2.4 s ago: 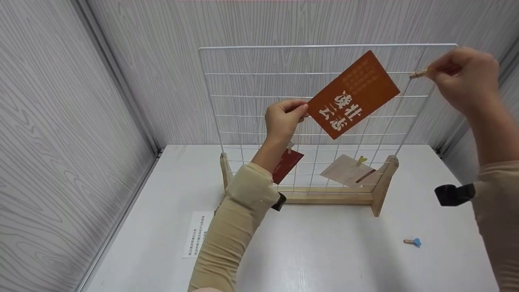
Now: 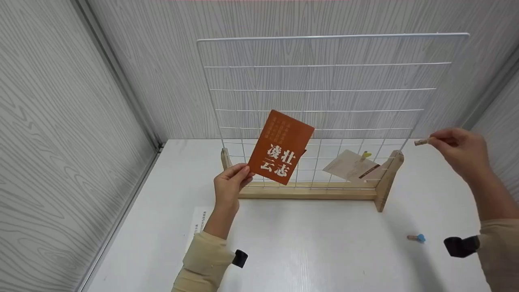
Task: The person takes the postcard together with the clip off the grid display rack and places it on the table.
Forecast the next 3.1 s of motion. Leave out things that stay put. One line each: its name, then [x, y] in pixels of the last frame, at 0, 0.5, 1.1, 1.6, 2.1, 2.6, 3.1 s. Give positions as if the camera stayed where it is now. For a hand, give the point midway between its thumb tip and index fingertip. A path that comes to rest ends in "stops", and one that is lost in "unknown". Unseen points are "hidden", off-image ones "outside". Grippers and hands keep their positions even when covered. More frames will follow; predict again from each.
orange postcard with Chinese characters: [281, 148] [274, 174] [263, 193] [257, 207] [253, 217] [249, 225] [245, 229]
wooden clip with yellow heart: [423, 142] [427, 172] [439, 196] [447, 213] [445, 226] [444, 237] [442, 241]
left hand: [246, 162] [240, 184] [233, 202] [231, 214] [228, 223] [224, 231] [221, 239]
right hand: [426, 136] [430, 166] [442, 191] [448, 209] unknown

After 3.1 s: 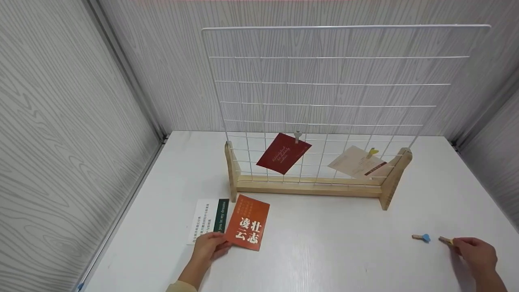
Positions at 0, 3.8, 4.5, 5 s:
left hand: [223, 232] [209, 182] [220, 167] [226, 161]
right hand: [453, 237] [480, 190] [456, 160] [440, 149]

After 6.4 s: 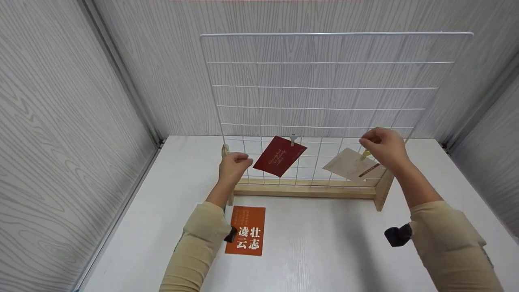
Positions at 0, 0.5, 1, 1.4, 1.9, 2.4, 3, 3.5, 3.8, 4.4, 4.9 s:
left hand: [248, 155] [249, 153] [252, 152] [254, 152] [255, 151] [259, 151] [260, 150] [260, 151] stops
right hand: [357, 136] [334, 136] [314, 136] [301, 136] [291, 137] [289, 136] [288, 136] [288, 134] [288, 133] [290, 135] [291, 140]

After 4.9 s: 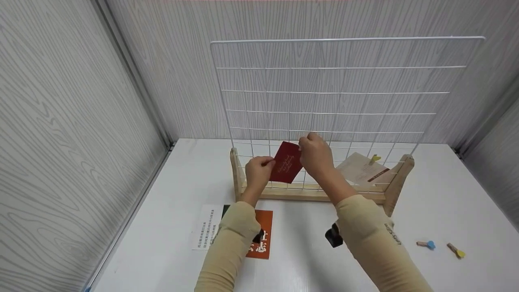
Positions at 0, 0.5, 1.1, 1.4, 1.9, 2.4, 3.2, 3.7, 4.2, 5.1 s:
dark red postcard: [287, 162] [287, 164] [287, 165] [287, 166] [287, 168] [289, 174] [286, 186] [285, 193] [284, 203] [286, 220]
wooden clip with gray decoration: hidden [301, 148] [301, 148] [302, 148] [303, 147] [312, 146] [319, 154] [322, 164] [328, 170] [346, 189]
left hand: [271, 156] [272, 157] [272, 158] [272, 159] [271, 160] [270, 167] [268, 179] [267, 186] [266, 194] [269, 209]
right hand: [300, 144] [300, 144] [300, 143] [300, 144] [302, 143] [310, 141] [319, 148] [321, 157] [328, 165] [346, 182]

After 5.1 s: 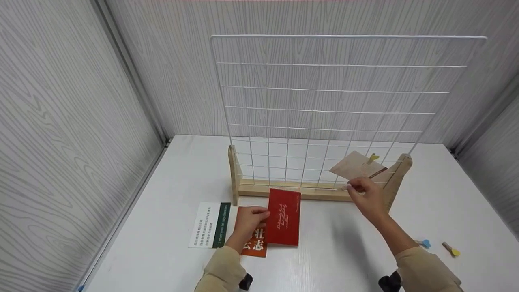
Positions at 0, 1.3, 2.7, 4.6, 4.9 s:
dark red postcard: [283, 217] [285, 231] [287, 231] [291, 233] [291, 233]
wooden clip with gray decoration: [344, 188] [390, 217] [419, 234] stops
left hand: [266, 206] [269, 219] [268, 218] [254, 190] [258, 182]
right hand: [344, 181] [391, 210] [426, 229] unknown

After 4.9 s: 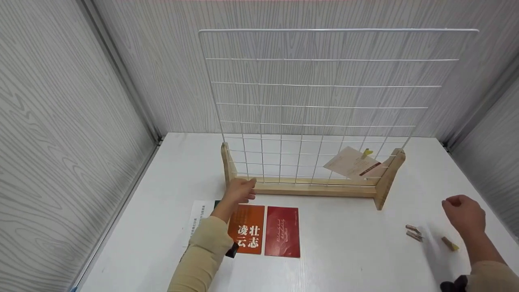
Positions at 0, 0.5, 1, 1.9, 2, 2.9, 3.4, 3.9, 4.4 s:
left hand: [252, 180] [260, 168] [275, 159] [298, 157] [300, 157] [315, 157] [320, 160] [322, 163] [324, 163]
right hand: [441, 198] [440, 175] [423, 153] [391, 142] [387, 143] [367, 147] [365, 148] stops

